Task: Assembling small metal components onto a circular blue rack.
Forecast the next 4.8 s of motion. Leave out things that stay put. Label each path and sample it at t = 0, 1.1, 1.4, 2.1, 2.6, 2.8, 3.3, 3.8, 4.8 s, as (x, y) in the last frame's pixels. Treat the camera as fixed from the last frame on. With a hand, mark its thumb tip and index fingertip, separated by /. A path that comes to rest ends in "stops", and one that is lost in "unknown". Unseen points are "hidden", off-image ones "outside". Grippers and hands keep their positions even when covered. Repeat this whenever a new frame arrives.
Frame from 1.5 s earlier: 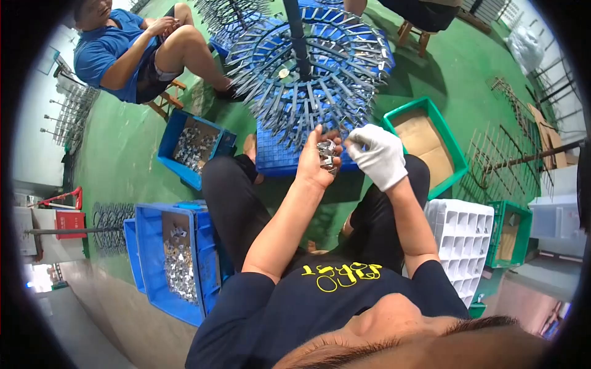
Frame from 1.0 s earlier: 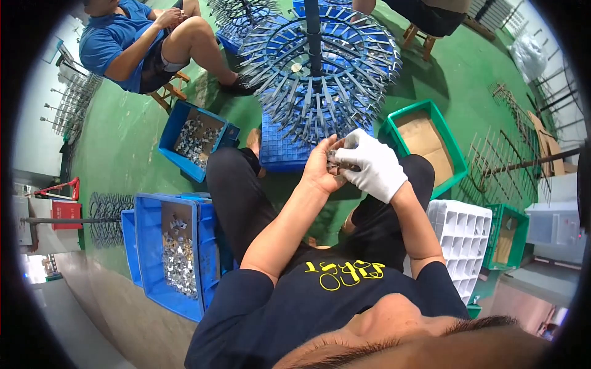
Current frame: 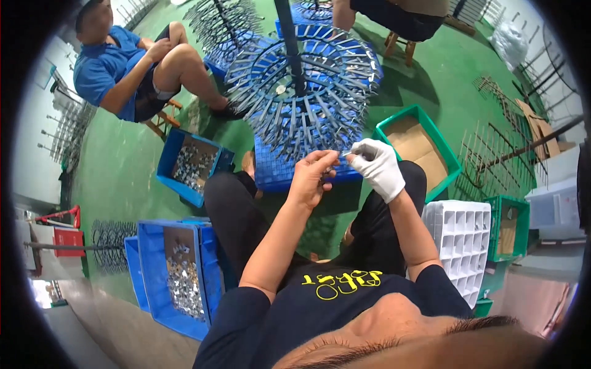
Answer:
handful of small silver metal parts: (325, 175) (330, 75) hidden hidden hidden hidden (329, 154) (334, 171) (327, 181)
small silver metal bracket: (344, 154) (373, 106) (365, 97) (359, 97) (361, 96) (361, 95) hidden hidden hidden
left hand: (329, 155)/(333, 155) (349, 79)/(349, 77) (348, 81)/(344, 76) (346, 86)/(342, 82) (346, 87)/(341, 81) (349, 86)/(343, 83) (326, 116)/(353, 129) (334, 140)/(351, 152) (335, 157)/(341, 156)
right hand: (354, 158)/(352, 154) (375, 118)/(372, 111) (368, 107)/(365, 100) (363, 104)/(360, 98) (371, 106)/(367, 97) (370, 107)/(367, 97) (353, 155)/(351, 147) (354, 174)/(351, 166) (364, 160)/(362, 156)

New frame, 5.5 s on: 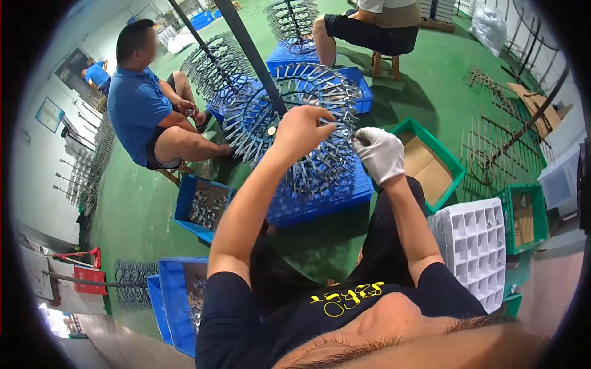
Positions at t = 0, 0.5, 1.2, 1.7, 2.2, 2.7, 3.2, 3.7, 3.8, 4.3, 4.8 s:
handful of small silver metal parts: hidden hidden hidden (319, 182) (321, 209) (315, 210) (311, 180) hidden hidden hidden hidden
small silver metal bracket: hidden hidden hidden hidden hidden (331, 185) (341, 171) (342, 148) (341, 147) (339, 145) (335, 143)
left hand: (328, 123)/(327, 118) (330, 129)/(326, 127) (334, 129)/(329, 127) (313, 142)/(340, 151) (303, 171)/(339, 180) (314, 178)/(331, 182) (332, 178)/(331, 177) (322, 136)/(318, 133) stops
right hand: (360, 141)/(359, 138) (356, 135)/(355, 133) (353, 132)/(355, 132) (352, 161)/(351, 155) (337, 199)/(328, 192) (338, 190)/(336, 189) (343, 174)/(346, 174) (349, 151)/(349, 149) stops

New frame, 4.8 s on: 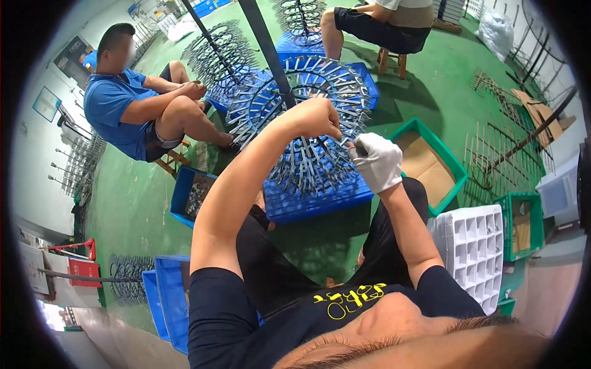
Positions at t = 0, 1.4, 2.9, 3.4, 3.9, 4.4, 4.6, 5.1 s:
handful of small silver metal parts: hidden hidden hidden hidden hidden (309, 204) (312, 222) (309, 221)
small silver metal bracket: hidden (336, 194) (338, 159) (338, 157) (336, 152) hidden hidden hidden
left hand: (333, 137)/(330, 134) (330, 197)/(333, 190) (325, 146)/(325, 140) (326, 145)/(325, 140) (326, 144)/(325, 140) (300, 164)/(328, 174) (288, 184)/(324, 184) (302, 190)/(326, 199)
right hand: (357, 148)/(359, 147) (344, 198)/(337, 190) (347, 159)/(349, 161) (347, 157)/(350, 160) (342, 154)/(349, 158) (337, 178)/(345, 177) (325, 210)/(326, 204) (325, 214)/(316, 201)

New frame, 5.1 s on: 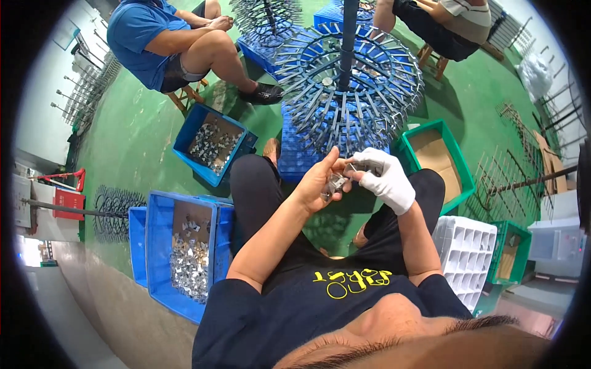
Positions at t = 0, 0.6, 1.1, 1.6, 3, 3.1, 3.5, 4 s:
handful of small silver metal parts: (333, 184) (334, 171) (339, 142) (341, 141) (339, 190) (340, 190) (337, 199) (342, 194)
small silver metal bracket: (351, 167) (355, 150) (360, 134) (360, 129) hidden hidden hidden hidden
left hand: (335, 151)/(355, 166) (345, 149)/(346, 152) (352, 116)/(351, 123) (354, 115)/(351, 119) (333, 166)/(349, 160) (334, 166)/(350, 160) (344, 183)/(353, 183) (343, 181)/(347, 183)
right hand: (355, 181)/(348, 165) (364, 164)/(364, 160) (370, 143)/(375, 150) (369, 138)/(374, 144) (359, 193)/(358, 187) (357, 192)/(356, 188) (356, 189)/(355, 195) (350, 194)/(349, 194)

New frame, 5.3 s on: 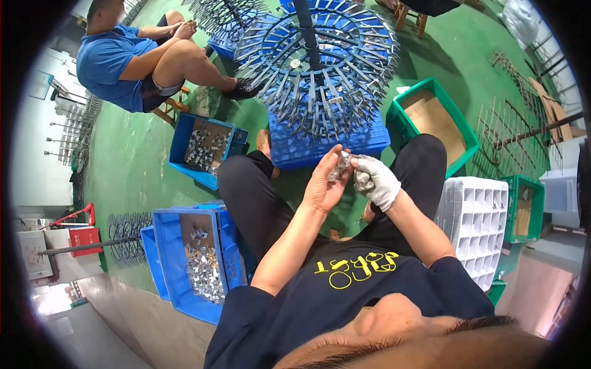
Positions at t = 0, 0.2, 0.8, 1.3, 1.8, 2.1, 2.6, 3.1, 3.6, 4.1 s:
handful of small silver metal parts: (336, 172) (336, 172) (336, 182) (334, 156) (332, 132) (332, 132) (332, 131) (330, 160) (341, 166) (343, 170)
small silver metal bracket: (345, 158) (343, 161) (349, 156) (347, 147) (353, 122) (350, 121) (349, 118) hidden hidden hidden
left hand: (332, 154)/(337, 149) (331, 157)/(336, 153) (337, 156)/(346, 158) (343, 147)/(341, 148) (330, 108)/(332, 111) (333, 109)/(331, 112) (334, 110)/(332, 111) (311, 130)/(340, 137) (333, 148)/(349, 156) (343, 154)/(350, 156)
right hand: (352, 164)/(350, 165) (351, 166)/(349, 168) (357, 164)/(354, 160) (359, 149)/(359, 146) (359, 125)/(363, 126) (357, 124)/(361, 126) (355, 121)/(359, 124) (352, 148)/(354, 146) (359, 154)/(358, 153) (363, 152)/(364, 154)

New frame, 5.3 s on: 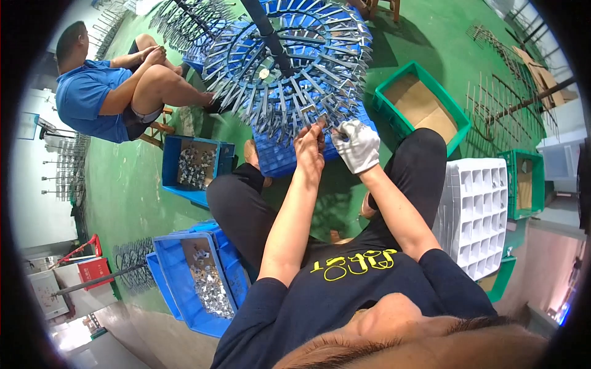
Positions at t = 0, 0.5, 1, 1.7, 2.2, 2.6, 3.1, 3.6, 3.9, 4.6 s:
handful of small silver metal parts: (319, 141) (320, 141) (320, 140) (327, 165) (326, 166) (330, 172) hidden hidden hidden hidden
small silver metal bracket: hidden hidden hidden hidden (335, 157) (334, 160) (343, 159) (352, 139) (350, 140) (345, 139)
left hand: (319, 121)/(317, 127) (319, 123)/(315, 128) (314, 123)/(318, 129) (319, 150)/(330, 145) (322, 151)/(331, 147) (328, 156)/(332, 154) (339, 158)/(338, 163) (334, 136)/(334, 141) stops
right hand: (337, 131)/(341, 131) (335, 129)/(340, 131) (334, 130)/(341, 132) (339, 167)/(336, 158) (341, 159)/(338, 152) (336, 164)/(334, 162) (346, 161)/(348, 160) (353, 143)/(355, 141) (352, 144)/(353, 142) (347, 143)/(350, 142)

